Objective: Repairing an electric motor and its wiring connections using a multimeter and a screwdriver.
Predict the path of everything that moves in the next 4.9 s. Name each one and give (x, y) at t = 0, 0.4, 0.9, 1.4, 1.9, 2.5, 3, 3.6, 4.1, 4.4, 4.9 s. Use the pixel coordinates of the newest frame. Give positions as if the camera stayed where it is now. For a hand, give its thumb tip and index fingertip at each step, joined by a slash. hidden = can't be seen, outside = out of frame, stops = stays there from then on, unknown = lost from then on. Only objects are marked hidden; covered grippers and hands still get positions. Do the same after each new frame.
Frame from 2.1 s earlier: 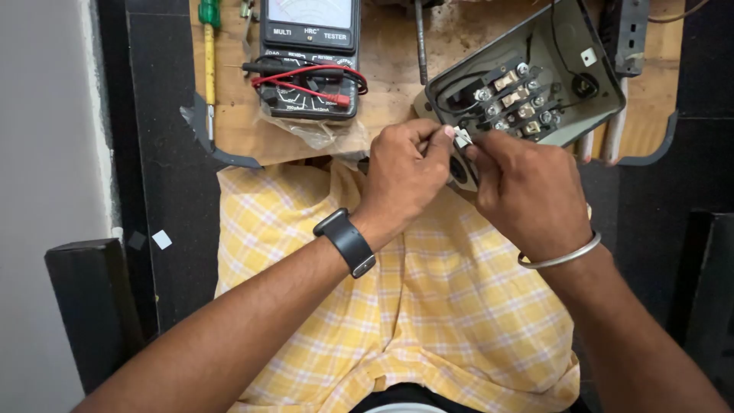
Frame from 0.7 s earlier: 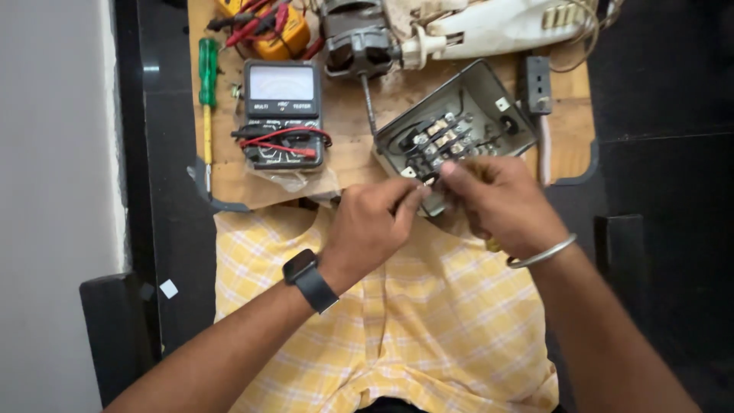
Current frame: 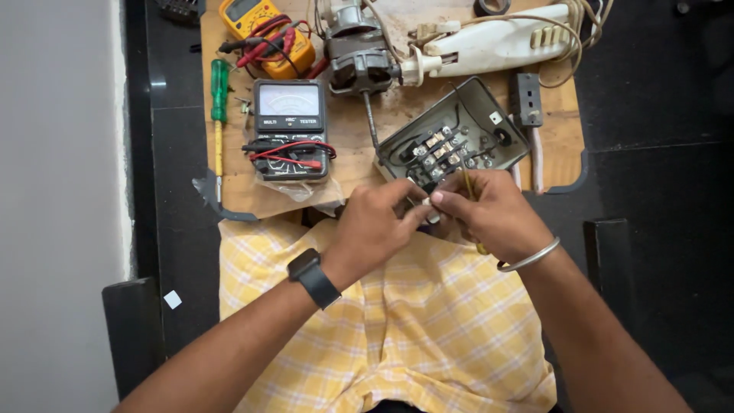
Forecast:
grey metal switch box: (452, 147) (452, 147) (440, 154) (435, 153) stops
small yellow tester screwdriver: (473, 211) (497, 202) (497, 134) hidden hidden (484, 157) (487, 150) (492, 148) (498, 148) (494, 147) (507, 137)
small metal contact piece: (428, 201) (440, 201) (462, 154) (446, 156) (440, 164) stops
left hand: (430, 207)/(422, 198) (439, 209)/(434, 203) (423, 194)/(418, 181) (424, 195)/(425, 170) (424, 198)/(429, 171) (425, 203)/(433, 170) (425, 206)/(430, 173) (426, 207)/(432, 172) (425, 200)/(427, 172) (424, 203)/(426, 174) (425, 208)/(435, 168)
right hand: (436, 196)/(435, 205) (448, 192)/(455, 202) (466, 154)/(469, 151) (458, 160)/(460, 150) (454, 164)/(460, 149) (451, 161)/(462, 153) (451, 155)/(463, 154) (468, 164)/(461, 160) (474, 160)/(473, 150) (476, 162)/(467, 153) (479, 164)/(462, 150)

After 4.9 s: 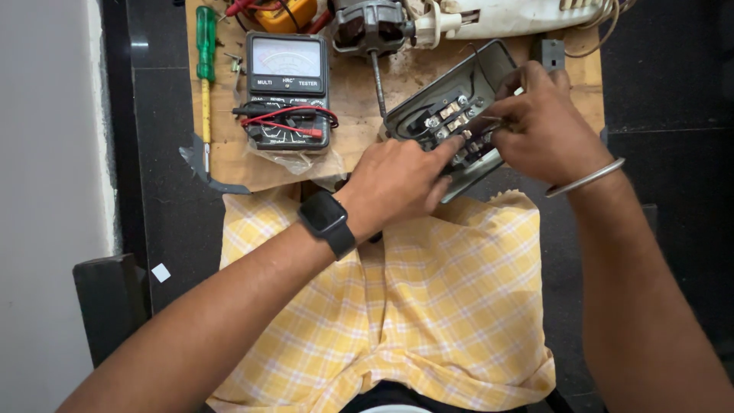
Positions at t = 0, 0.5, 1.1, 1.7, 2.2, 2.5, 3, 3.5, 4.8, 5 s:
small yellow tester screwdriver: (535, 107) (554, 95) (505, 113) (501, 112) (502, 113) (494, 115) (513, 107) (534, 97) (521, 95) (549, 96)
left hand: (445, 180)/(458, 138) (448, 156)/(441, 127) (438, 180)/(453, 144) (438, 177)/(452, 141) (440, 179)/(450, 145) (438, 179)/(449, 146) (443, 183)/(449, 138) (436, 158)/(421, 153) (434, 156)/(418, 151) (437, 165)/(435, 144)
right hand: (502, 136)/(483, 121) (542, 90)/(545, 58) (502, 139)/(472, 133) (498, 135)/(478, 126) (498, 131)/(479, 126) (495, 130)/(484, 135) (491, 130)/(492, 142) (481, 131)/(489, 131) (472, 134)/(484, 136) (488, 111)/(493, 110)

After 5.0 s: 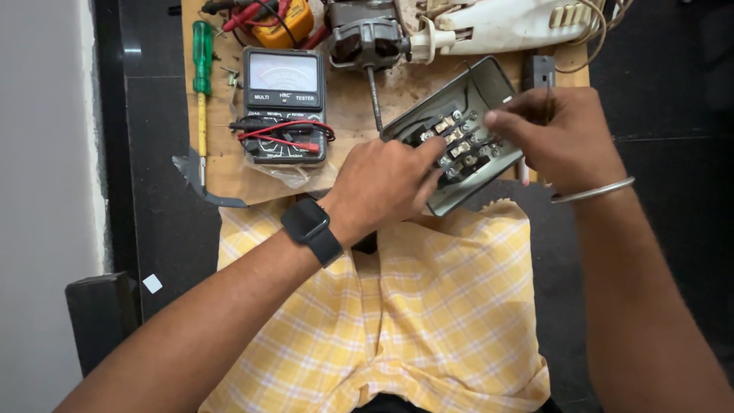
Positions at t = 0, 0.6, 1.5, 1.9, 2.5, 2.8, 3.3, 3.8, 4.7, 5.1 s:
small yellow tester screwdriver: (549, 108) (499, 121) (499, 113) (494, 114) (500, 114) (500, 115) (497, 121) (502, 103) (489, 110) (543, 123)
small metal contact piece: (460, 149) (456, 137) stops
left hand: (437, 175)/(435, 154) (434, 186)/(444, 142) (466, 190)/(453, 143) (463, 196)/(448, 139) (457, 186)/(446, 144) (454, 182)/(450, 139) (437, 195)/(441, 140) (445, 196)/(446, 139) (443, 193)/(443, 146) (442, 195)/(441, 144)
right hand: (488, 122)/(493, 120) (486, 148)/(470, 133) (478, 138)/(469, 132) (480, 138)/(468, 132) (478, 136)/(468, 129) (483, 140)/(467, 127) (482, 140)/(472, 135) (468, 128)/(468, 128) (470, 129)/(477, 135) (524, 113)/(542, 88)

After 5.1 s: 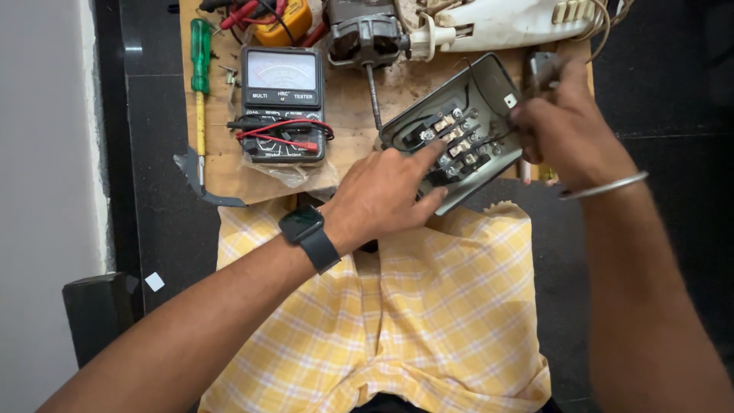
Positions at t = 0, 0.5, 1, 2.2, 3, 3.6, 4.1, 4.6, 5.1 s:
small yellow tester screwdriver: (541, 120) (518, 131) (493, 119) (494, 103) (495, 106) (497, 100) (482, 127) (480, 128) (475, 123)
left hand: (439, 193)/(438, 143) (439, 193)/(437, 143) (435, 195)/(433, 137) (442, 189)/(446, 139) (443, 180)/(445, 138) (453, 150)/(453, 140) (451, 160)/(450, 137) (452, 165)/(452, 137) (452, 166)/(450, 132)
right hand: (523, 111)/(540, 86) (504, 131)/(496, 125) (500, 122)/(499, 129) (508, 107)/(496, 86) (501, 104)/(499, 89) (506, 92)/(498, 73) (470, 123)/(460, 111) (477, 125)/(465, 110) (477, 129)/(470, 108)

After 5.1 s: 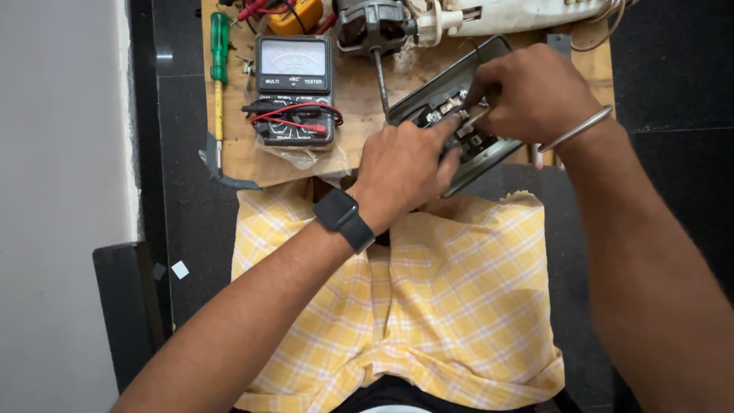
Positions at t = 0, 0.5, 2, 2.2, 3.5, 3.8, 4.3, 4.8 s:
grey metal switch box: (459, 117) (458, 116) (471, 106) stops
small yellow tester screwdriver: (482, 114) (490, 104) (443, 200) (442, 194) (440, 159) (438, 162) (453, 172) (447, 172)
small metal contact piece: (461, 115) (466, 112) (419, 144) (404, 137) (413, 140) (417, 143) stops
left hand: (456, 153)/(454, 121) (461, 150)/(462, 116) (411, 143)/(407, 167) (402, 135)/(403, 150) (408, 135)/(397, 149) (410, 138)/(405, 150) (412, 147)/(411, 163) (410, 147)/(411, 163)
right hand: (484, 119)/(476, 99) (473, 111)/(475, 92) (429, 160)/(436, 144) (423, 154)/(430, 143) (442, 167)/(425, 139) (441, 167)/(426, 145) (447, 182)/(430, 149) (438, 182)/(427, 152)

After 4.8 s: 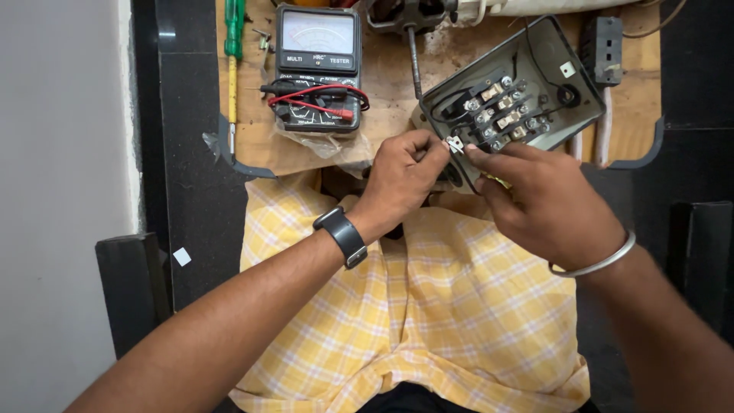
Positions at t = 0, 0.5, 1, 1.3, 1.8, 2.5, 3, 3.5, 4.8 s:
small yellow tester screwdriver: (491, 176) (465, 167) (479, 181) (478, 182) (477, 183) (462, 173) (467, 178) (460, 172) (454, 172)
right hand: (480, 186)/(469, 152) (474, 180)/(463, 147) (475, 187)/(464, 150) (472, 189)/(462, 153) (471, 187)/(458, 154) (470, 184)/(458, 155) (463, 186)/(455, 154) (470, 184)/(457, 159) (467, 189)/(450, 157)

